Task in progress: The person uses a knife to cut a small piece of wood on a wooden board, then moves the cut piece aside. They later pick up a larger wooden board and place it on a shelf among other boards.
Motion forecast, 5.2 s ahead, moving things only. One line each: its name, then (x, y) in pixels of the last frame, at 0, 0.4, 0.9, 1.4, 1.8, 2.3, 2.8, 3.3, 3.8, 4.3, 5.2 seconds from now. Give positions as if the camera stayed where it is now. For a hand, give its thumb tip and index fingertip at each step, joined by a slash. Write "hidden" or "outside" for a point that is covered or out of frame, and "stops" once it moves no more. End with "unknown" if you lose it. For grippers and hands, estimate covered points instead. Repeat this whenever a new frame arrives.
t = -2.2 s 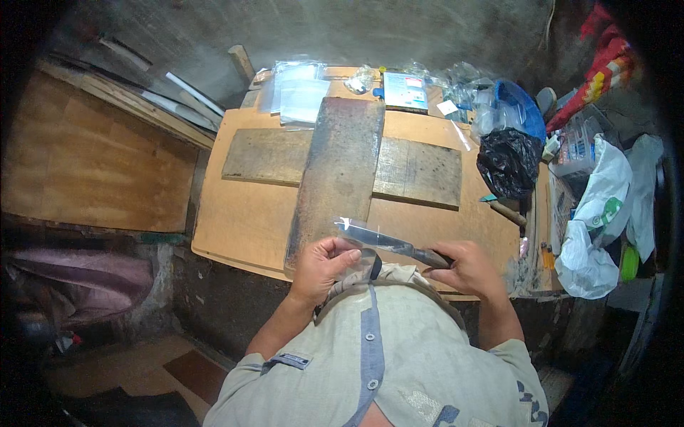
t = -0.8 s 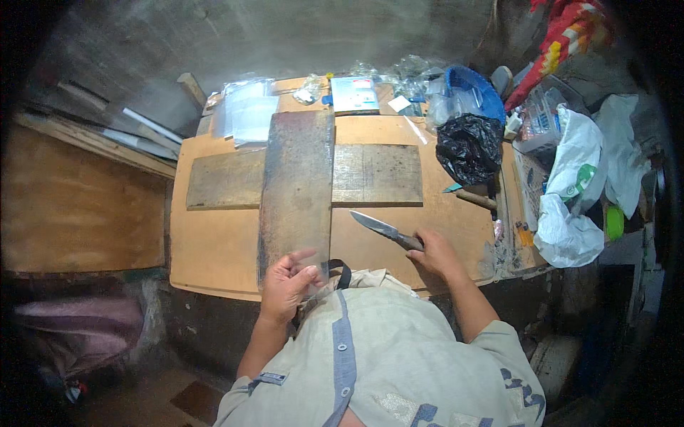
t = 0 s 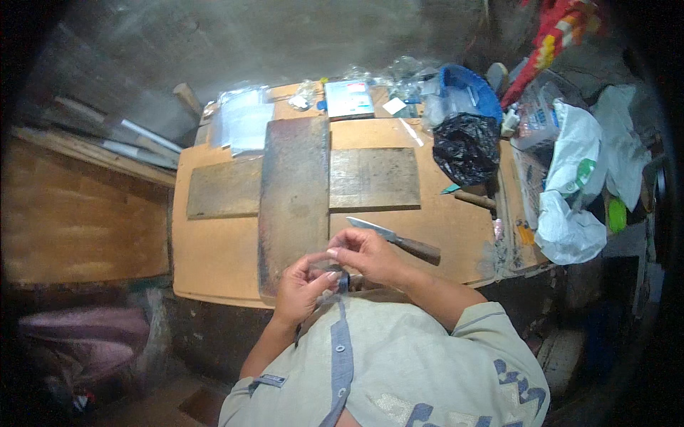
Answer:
small clear plastic sleeve: (329, 271) (330, 280) (309, 282) (306, 289) (312, 283) (321, 285) (306, 282) (309, 284) (326, 281) (322, 283) (352, 301)
thin clear plastic strip: (411, 132) (411, 132) (411, 132) (412, 130) (402, 139) (409, 166) (409, 129) (414, 130) hidden hidden hidden
left hand: (333, 274)/(331, 256) (321, 266)/(328, 268) (294, 266)/(301, 271) (287, 267)/(295, 272) (292, 271)/(300, 272) (308, 279)/(315, 279) (288, 277)/(297, 276) (290, 276)/(298, 276) (307, 272)/(316, 272) (306, 269)/(314, 270) (338, 308)/(343, 307)
right hand: (331, 254)/(332, 253) (332, 255)/(334, 256) (400, 167)/(405, 162) (410, 137)/(414, 137) (409, 150)/(410, 151) (401, 185)/(402, 182) (415, 144)/(417, 134) (416, 144)/(418, 142) (366, 225)/(367, 217) (343, 288)/(331, 276) (346, 263)/(343, 267)

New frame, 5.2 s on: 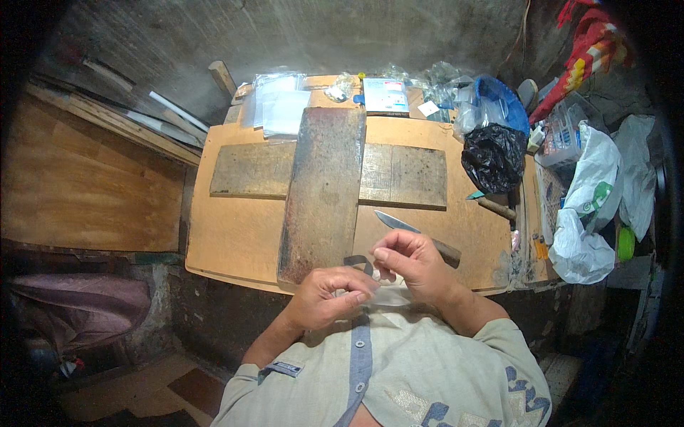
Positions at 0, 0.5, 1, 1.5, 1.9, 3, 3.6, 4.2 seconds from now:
wooden-handled awl: (495, 207) (495, 207) (495, 207) (495, 207) (495, 207) (491, 210) (339, 289) (328, 231)
small clear plastic sleeve: (379, 290) (386, 291) (376, 283) (343, 280) (333, 271) (322, 281) (325, 298) (323, 257)
left hand: (365, 296)/(368, 296) (365, 301)/(370, 302) (354, 279)/(363, 279) (326, 256)/(335, 262) (313, 253)/(322, 259) (308, 261)/(316, 266) (315, 279)/(327, 280) (317, 245)/(320, 246)
right hand: (379, 251)/(374, 255) (384, 247)/(378, 246) (387, 234)/(383, 237) (420, 178)/(416, 181) (443, 174)/(445, 169) (495, 211)/(503, 202) (345, 274)/(346, 272) (337, 239)/(344, 240)

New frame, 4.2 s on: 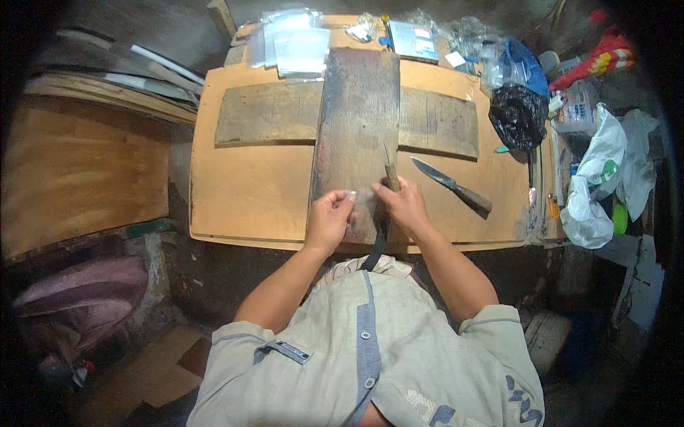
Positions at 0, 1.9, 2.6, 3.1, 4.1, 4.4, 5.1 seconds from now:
wooden-handled awl: (392, 179) (362, 201) (364, 199) (364, 198) (365, 198) (365, 199) (360, 192)
small clear plastic sleeve: (362, 208) (354, 179) stops
left hand: (354, 195)/(354, 195) (361, 233)/(364, 202) stops
right hand: (375, 187)/(380, 188) (371, 220)/(370, 194) (372, 215)/(370, 190) (372, 216)/(371, 191) (373, 216)/(372, 192) (373, 217)/(371, 193) (379, 212)/(373, 194)

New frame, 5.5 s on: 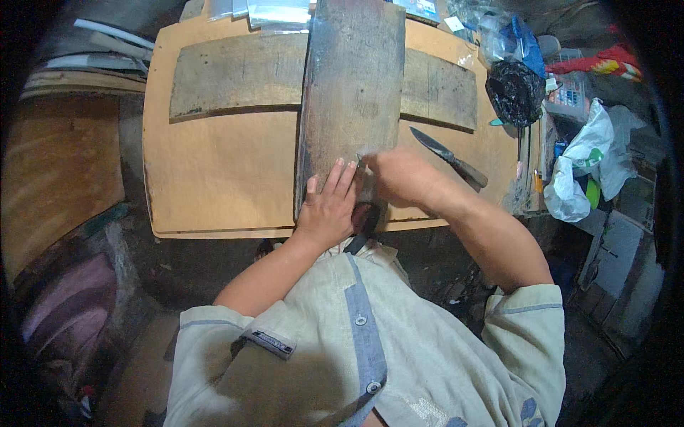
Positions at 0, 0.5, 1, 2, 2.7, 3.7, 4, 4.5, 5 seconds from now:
wooden-handled awl: (369, 168) (392, 184) (378, 178) (386, 162) (420, 169) (502, 237) (503, 229) (500, 218) (498, 217)
small clear plastic sleeve: (362, 162) (362, 162) (367, 167) (357, 172) (377, 181) (462, 250) (464, 242) (461, 228) (460, 226)
left hand: (362, 209)/(354, 176) (358, 204)/(353, 173) (351, 198)/(347, 159) (354, 193)/(343, 159) (382, 191)/(361, 155) (455, 249)/(453, 247) (456, 241)/(457, 237) (453, 228)/(458, 222) (453, 224)/(457, 215)
right hand: (381, 180)/(370, 166) (372, 171)/(364, 156) (366, 177)/(359, 158) (371, 168)/(380, 153) (402, 167)/(402, 164) (485, 250)/(479, 247) (483, 245)/(479, 237) (479, 232)/(477, 223) (479, 231)/(476, 225)

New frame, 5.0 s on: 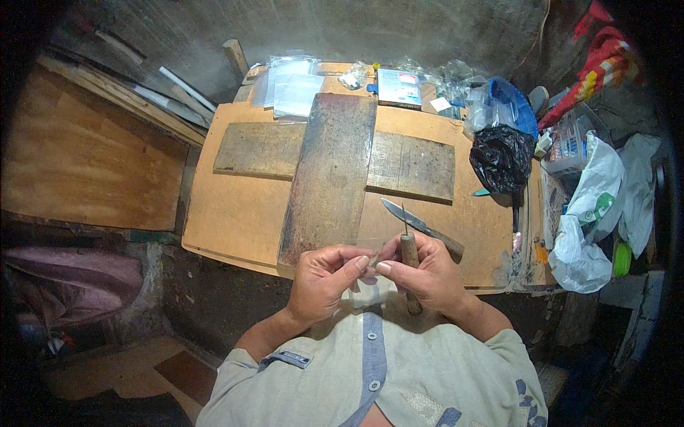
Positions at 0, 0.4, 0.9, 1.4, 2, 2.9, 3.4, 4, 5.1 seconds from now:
wooden-handled awl: (409, 256) (412, 248) (390, 271) (388, 270) (381, 271) (374, 267) (373, 263) (397, 245) (445, 218)
small clear plastic sleeve: (370, 263) (361, 254) (357, 256) (355, 254) (352, 257) (357, 267) (350, 269) (364, 262) (434, 185)
left hand: (361, 260)/(372, 256) (346, 251)/(355, 246) (344, 250)/(353, 243) (344, 252)/(354, 244) (342, 253)/(345, 242) (346, 259)/(353, 244) (337, 247)/(340, 236) (355, 246)/(359, 236) (337, 230)/(322, 206)
right hand: (381, 265)/(384, 263) (409, 261)/(401, 225) (390, 283)/(382, 247) (389, 282)/(381, 247) (385, 282)/(374, 248) (378, 278)/(367, 248) (376, 276)/(368, 246) (374, 252)/(375, 252) (438, 188)/(441, 189)

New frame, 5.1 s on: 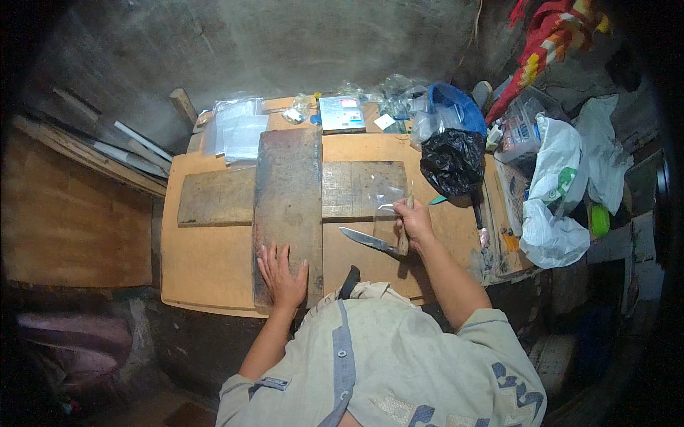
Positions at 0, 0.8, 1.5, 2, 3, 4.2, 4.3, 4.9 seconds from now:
wooden-handled awl: (405, 233) (381, 211) (393, 215) (413, 207) (396, 148) (367, 143) stops
small clear plastic sleeve: (389, 203) (366, 197) (373, 199) (401, 185) (412, 110) hidden hidden hidden
right hand: (393, 205)/(397, 205) (374, 194)/(380, 181) (383, 189)/(389, 188) (406, 178)/(409, 179) (391, 122)/(395, 122) (449, 130)/(459, 128) (441, 133)/(456, 126) (453, 122)/(457, 119)

